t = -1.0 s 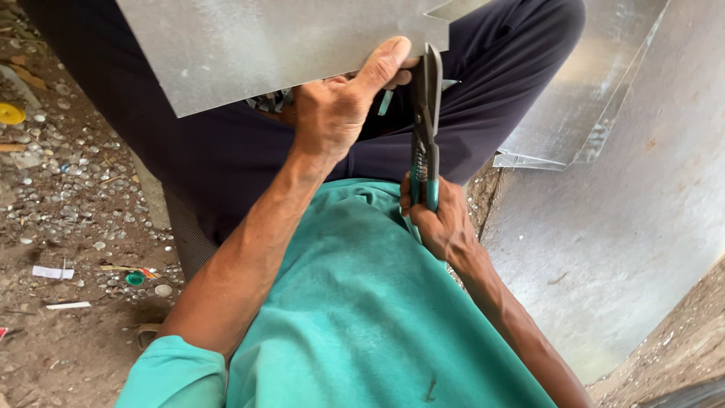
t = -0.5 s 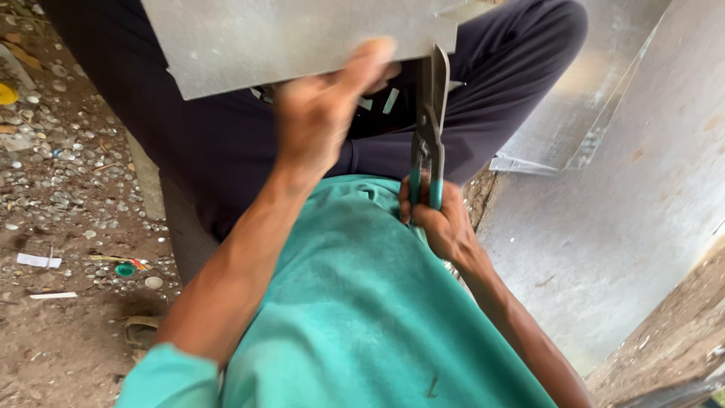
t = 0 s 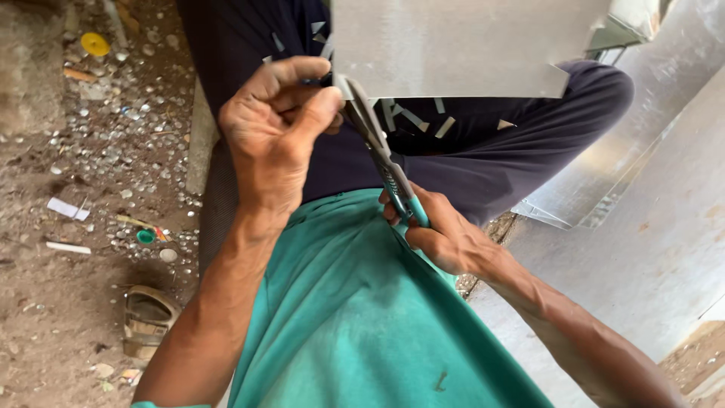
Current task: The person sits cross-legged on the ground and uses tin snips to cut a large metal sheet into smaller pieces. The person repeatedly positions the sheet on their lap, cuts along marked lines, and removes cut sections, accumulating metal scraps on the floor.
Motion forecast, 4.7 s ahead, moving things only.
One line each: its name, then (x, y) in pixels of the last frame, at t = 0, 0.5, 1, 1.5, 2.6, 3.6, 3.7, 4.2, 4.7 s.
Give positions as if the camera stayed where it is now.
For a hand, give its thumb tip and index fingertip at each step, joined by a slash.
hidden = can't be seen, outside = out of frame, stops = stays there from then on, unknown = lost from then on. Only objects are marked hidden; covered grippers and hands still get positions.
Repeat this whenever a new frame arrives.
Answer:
tin snips with teal handles: (379, 155) (389, 174) (438, 162) (418, 133) (462, 138) (465, 132) (473, 137) (503, 158) (499, 159)
large notched metal sheet: (453, 40) outside outside outside hidden (482, 1) (499, 12) outside outside
left hand: (331, 93)/(320, 74) (333, 13)/(306, 19) (500, 20)/outside (258, 15)/outside unknown
right hand: (418, 240)/(393, 211) (424, 234)/(427, 237) (443, 231)/(440, 230) (458, 210)/(434, 184) (493, 203)/(489, 200) (504, 189)/(481, 178) (511, 186)/(490, 180) (486, 218)/(475, 190) (469, 226)/(460, 198)

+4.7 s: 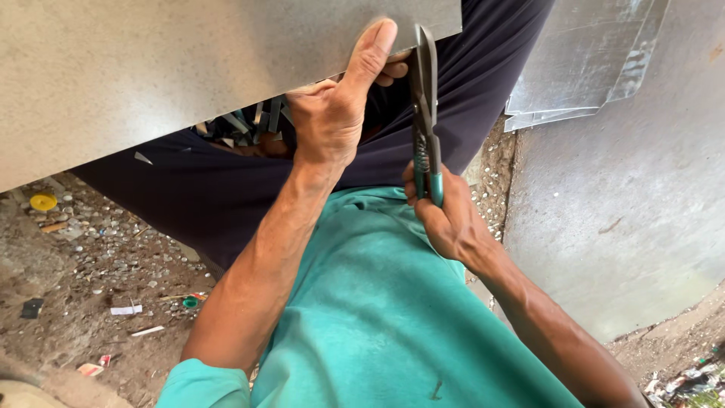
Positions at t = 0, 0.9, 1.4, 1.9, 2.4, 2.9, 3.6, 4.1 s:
tin snips with teal handles: (426, 119) (321, 157) (280, 162) (301, 146) (424, 113) (393, 108) (406, 125) (396, 115)
large notched metal sheet: (181, 62) (121, 115) (144, 98) (138, 109) (157, 42) outside outside outside
left hand: (380, 50)/(380, 32) (154, 183)/(132, 160) (167, 171)/(127, 136) (165, 182)/(152, 158) (194, 93)/(205, 84) (366, 39)/(366, 47) (360, 62)/(325, 49) (337, 88)/(319, 54)
right hand: (428, 207)/(409, 180) (391, 230)/(341, 200) (346, 228)/(299, 194) (364, 196)/(355, 190) (426, 201)/(410, 188) (383, 208)/(365, 159) (443, 175)/(445, 174) (420, 172)/(415, 165)

